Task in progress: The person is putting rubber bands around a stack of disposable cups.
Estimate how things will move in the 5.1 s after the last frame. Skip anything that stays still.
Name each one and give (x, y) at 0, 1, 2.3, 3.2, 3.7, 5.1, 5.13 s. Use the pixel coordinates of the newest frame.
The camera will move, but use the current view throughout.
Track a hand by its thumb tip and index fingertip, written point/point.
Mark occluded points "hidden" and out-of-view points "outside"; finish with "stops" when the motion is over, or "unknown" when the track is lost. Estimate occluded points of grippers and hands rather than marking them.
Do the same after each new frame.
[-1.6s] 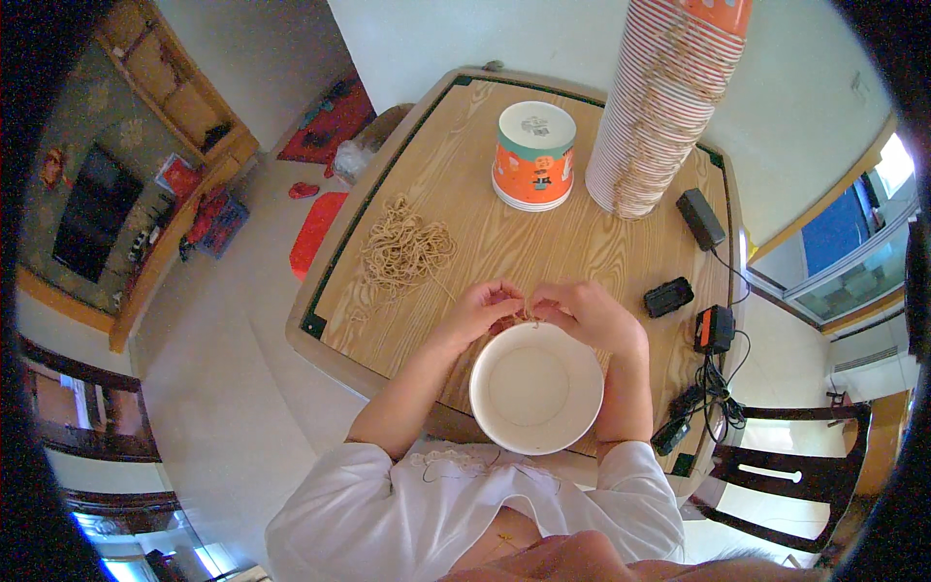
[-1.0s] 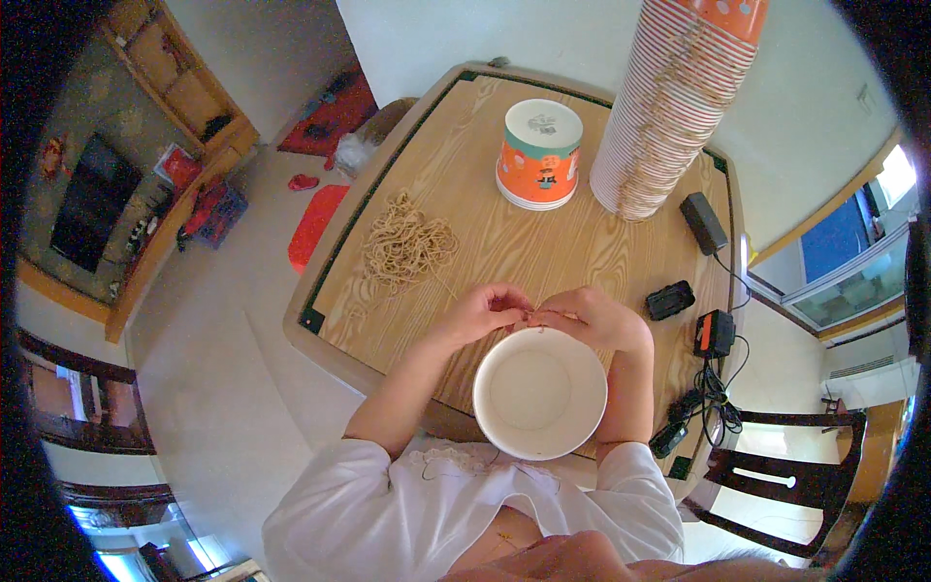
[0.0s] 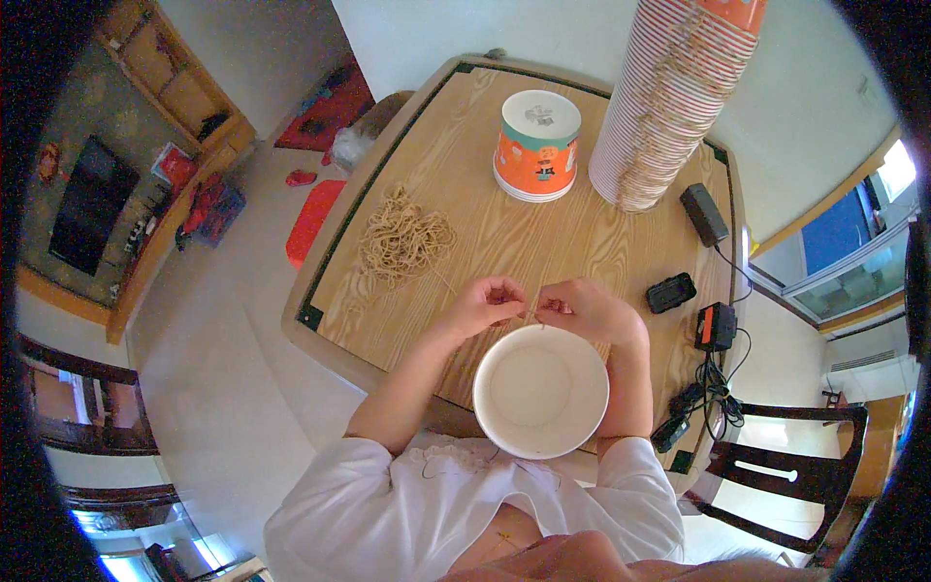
orange paper tub with white inside: (541, 390) (541, 390) (543, 392) (538, 395) (540, 395) (516, 343) (517, 344)
piece of tan twine: (532, 311) (531, 309) (535, 314) (537, 328) (472, 320) (389, 322) (390, 326)
small black plastic case: (671, 292) (671, 292) (671, 292) (690, 285) stops
left hand: (522, 306)/(524, 303) (518, 299)/(521, 301) (523, 300)/(523, 293) (519, 315)/(524, 304) (445, 312)/(452, 298) (291, 295)/(299, 291) (315, 287)/(319, 282)
right hand: (542, 317)/(545, 312) (541, 313)/(543, 306) (548, 317)/(546, 321) (630, 266)/(628, 279) (531, 319)/(527, 306) (506, 286)/(502, 276) (512, 284)/(509, 274)

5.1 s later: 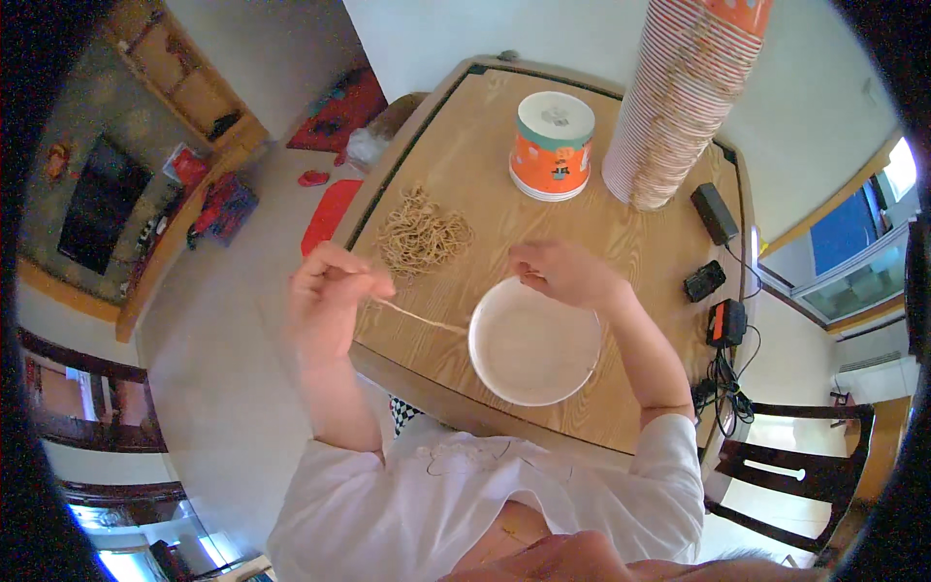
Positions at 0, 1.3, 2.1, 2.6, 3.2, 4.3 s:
orange paper tub with white inside: (534, 339) (487, 363) (481, 363) (482, 362) (483, 359) (526, 384)
piece of tan twine: (417, 316) (484, 355) (464, 379) (465, 378) (466, 380) (482, 345)
left hand: (344, 277)/(348, 272) (523, 305)/(520, 301) (514, 323)/(510, 319) (519, 322)/(514, 317) (519, 322)/(515, 315) (540, 307)/(540, 307)
right hand: (531, 280)/(527, 270) (547, 301)/(549, 294) (557, 316)/(556, 313) (549, 319)/(546, 310) (543, 313)/(540, 306) (559, 277)/(564, 278)

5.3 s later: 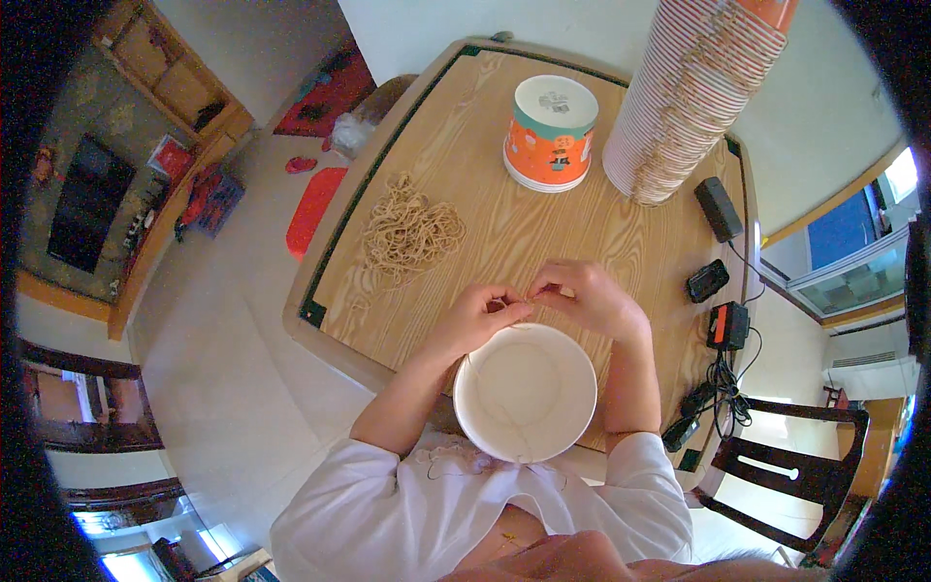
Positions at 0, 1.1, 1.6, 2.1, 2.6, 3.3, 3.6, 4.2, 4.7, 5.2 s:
piece of tan twine: (480, 393) (485, 365) (515, 397) (522, 397) (523, 396) (524, 396) (526, 396) (529, 391) (531, 385) (530, 383)
left hand: (526, 308)/(524, 314) (512, 321)/(522, 313) (522, 305)/(524, 316) (521, 306)/(529, 306) (530, 312)/(530, 309) (526, 312)/(524, 307) (530, 310)/(529, 307) (524, 298)/(529, 312) (525, 303)/(534, 299) (532, 305)/(535, 300)
right hand: (539, 301)/(538, 292) (537, 311)/(534, 305) (541, 316)/(540, 307) (549, 314)/(551, 306) (550, 308)/(550, 292) (542, 317)/(547, 308) (551, 312)/(553, 305) (544, 315)/(548, 308) (551, 306)/(557, 299) (549, 301)/(557, 292)

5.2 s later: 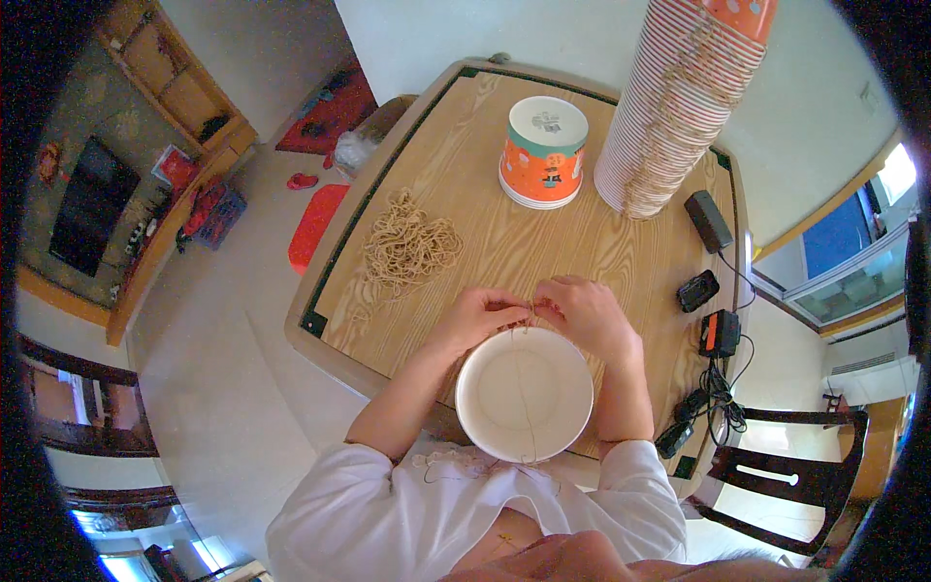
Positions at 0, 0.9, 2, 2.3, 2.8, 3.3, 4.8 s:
left hand: (525, 315)/(528, 311) (510, 298)/(511, 294) (511, 311)/(510, 293) (514, 312)/(512, 302) (516, 312)/(512, 305) (506, 313)/(504, 304) (515, 322)/(505, 322)
right hand: (541, 310)/(548, 302) (533, 306)/(534, 294) (525, 314)/(531, 305) (523, 312)/(532, 304) (527, 312)/(531, 306) (520, 315)/(523, 302) (520, 312)/(522, 303)

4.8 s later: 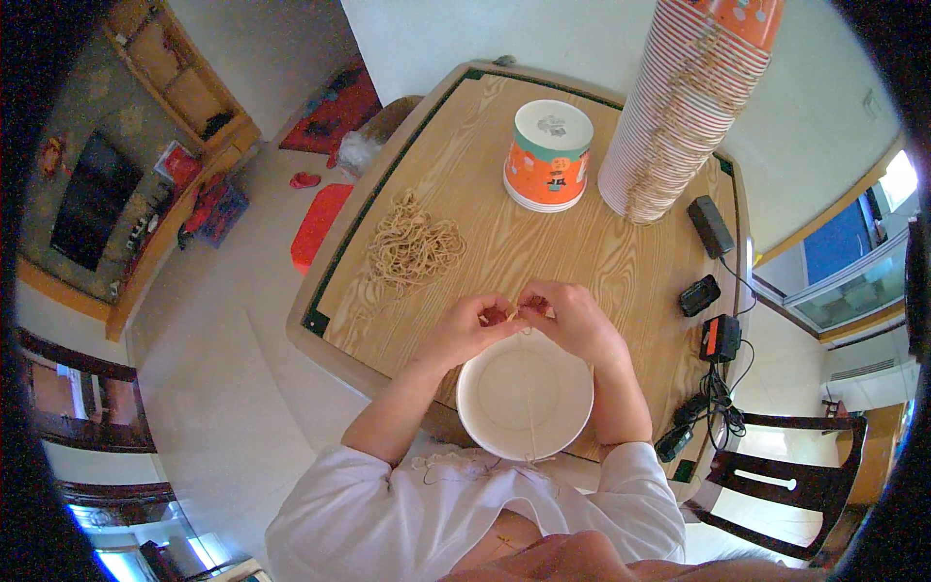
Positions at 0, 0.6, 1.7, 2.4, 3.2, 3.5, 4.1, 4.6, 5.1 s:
orange paper tub with white inside: (525, 393) (529, 395) (527, 391) (527, 395) (479, 351) (479, 348) (497, 218) hidden outside
piece of tan twine: (528, 384) (529, 366) (546, 378) (557, 383) (547, 355) (546, 363) (499, 230) hidden (760, 20)
left hand: (519, 324)/(509, 323) (523, 382)/(538, 369) (519, 314)/(520, 312) (512, 324)/(512, 323) (445, 304)/(446, 296) (439, 297)/(440, 294) (435, 270)/(426, 216) unknown
right hand: (525, 314)/(527, 305) (534, 324)/(531, 312) (542, 314)/(546, 305) (556, 320)/(558, 311) (542, 318)/(534, 301) (534, 339)/(522, 317) (600, 259)/(588, 200) unknown

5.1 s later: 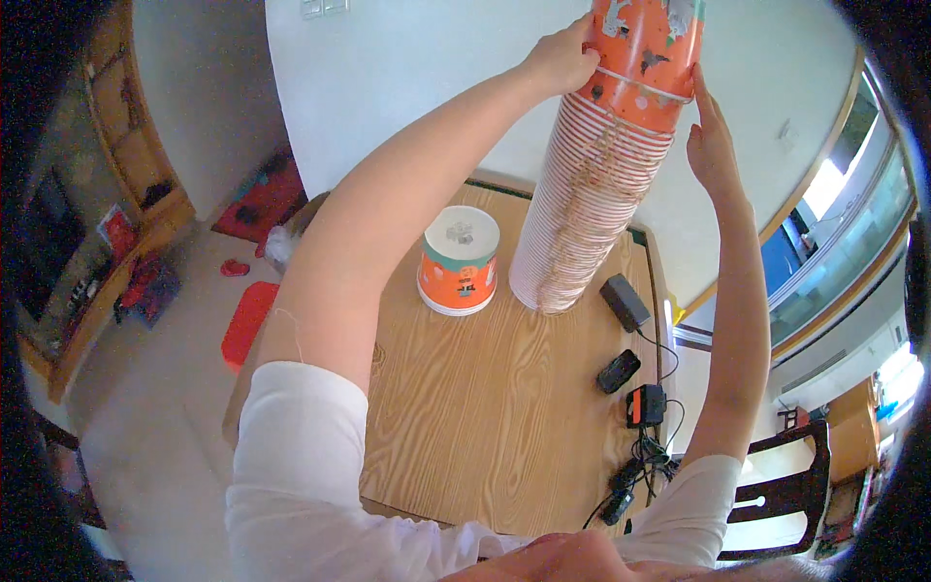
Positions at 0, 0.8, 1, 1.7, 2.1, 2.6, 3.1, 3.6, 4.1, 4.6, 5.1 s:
orange paper tub with white inside: (644, 41) (626, 64) stops
orange paper tub with white inside: (458, 258) (446, 259) (444, 258) (436, 260) (432, 247) (435, 321) (416, 460) (435, 462) stops
piece of tan twine: hidden hidden hidden hidden hidden hidden hidden (333, 392) (321, 369) (252, 363) (412, 393)
left hand: (594, 54)/(585, 16) (438, 332)/(439, 301) (445, 342)/(445, 315) (451, 343)/(450, 314) (453, 343)/(450, 314) (371, 321)/(371, 291) (378, 437)/(374, 436) (331, 404)/(330, 403) (316, 369)/(315, 369) (169, 310)/(173, 307) (411, 405)/(409, 404)
right hand: (700, 128)/(695, 64) (466, 261)/(462, 242) (465, 265)/(461, 257) (464, 262)/(460, 255) (474, 234)/(472, 227) (548, 278)/(541, 269) (448, 412)/(435, 387) (471, 413)/(464, 387) (500, 401)/(499, 371) (500, 391)/(500, 373) (435, 412)/(425, 382)

